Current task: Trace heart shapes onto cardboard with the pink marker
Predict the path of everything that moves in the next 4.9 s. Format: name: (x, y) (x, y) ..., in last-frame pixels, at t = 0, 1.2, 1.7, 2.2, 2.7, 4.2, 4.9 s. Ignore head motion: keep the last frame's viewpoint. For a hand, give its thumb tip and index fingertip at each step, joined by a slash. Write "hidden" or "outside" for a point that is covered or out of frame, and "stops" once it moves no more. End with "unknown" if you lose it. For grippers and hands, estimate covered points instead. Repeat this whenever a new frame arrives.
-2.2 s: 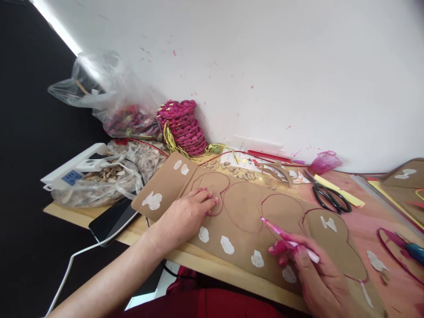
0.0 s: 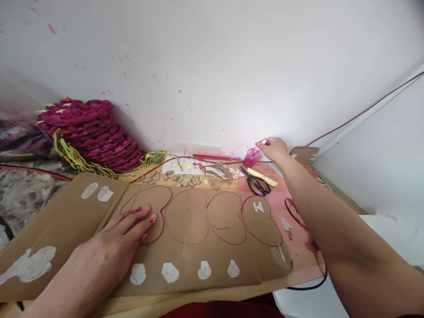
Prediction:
pink and white marker: (262, 144) (266, 136) (162, 165) (113, 189) (109, 193) (134, 178) (155, 171)
left hand: (143, 238)/(154, 219) (134, 238)/(158, 217) (137, 235)/(157, 213) (150, 230)/(156, 214) (150, 229)/(157, 211) (145, 229)/(157, 209) (143, 230)/(158, 208)
right hand: (257, 144)/(257, 146) (269, 123)/(265, 134) (151, 156)/(164, 161) (100, 182)/(114, 187) (95, 185)/(113, 189) (127, 169)/(136, 174) (148, 163)/(156, 169)

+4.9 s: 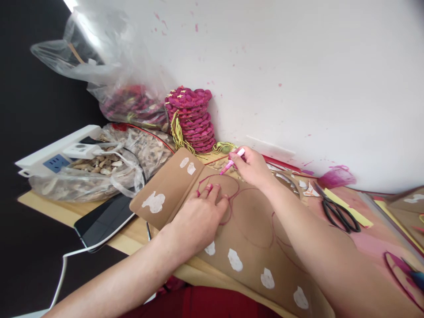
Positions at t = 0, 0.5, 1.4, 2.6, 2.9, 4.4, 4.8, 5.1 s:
pink and white marker: (232, 162) (243, 167) (237, 164) (251, 180) (249, 188) (259, 188) (257, 183) (255, 180)
right hand: (229, 153)/(232, 161) (241, 159)/(243, 165) (233, 159)/(234, 162) (248, 176)/(249, 178) (246, 183)/(248, 187) (257, 181)/(258, 185) (256, 176)/(257, 180) (252, 174)/(252, 177)

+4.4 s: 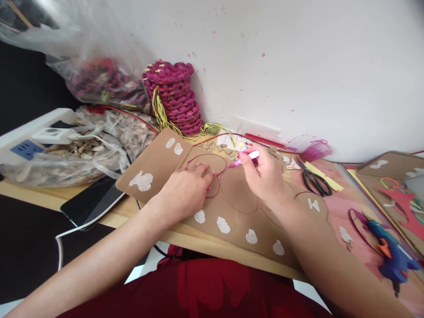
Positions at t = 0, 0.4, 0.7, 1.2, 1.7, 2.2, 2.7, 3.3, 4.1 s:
pink and white marker: (243, 160) (242, 156) (240, 154) (238, 159) (228, 172) (233, 182) (235, 182) (232, 170) (231, 198)
right hand: (241, 153)/(242, 158) (240, 149)/(242, 154) (237, 149)/(238, 152) (236, 153)/(238, 157) (223, 169)/(224, 173) (230, 178)/(230, 182) (232, 176)/(233, 182) (228, 164)/(230, 169) (227, 196)/(227, 199)

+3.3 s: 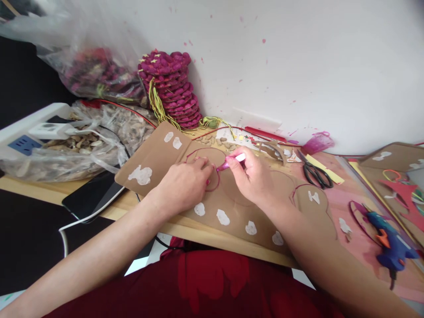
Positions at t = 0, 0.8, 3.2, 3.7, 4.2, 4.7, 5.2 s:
pink and white marker: (231, 163) (230, 190) (189, 161) (185, 162) (181, 171) (186, 174) (182, 168)
left hand: (202, 177)/(208, 172) (209, 174)/(205, 173) (225, 164)/(227, 157) unknown
right hand: (227, 157)/(229, 162) (226, 189)/(226, 191) (183, 163)/(188, 161) (180, 162)/(187, 161) (176, 172)/(183, 171) (182, 178)/(184, 174) (178, 169)/(181, 167)

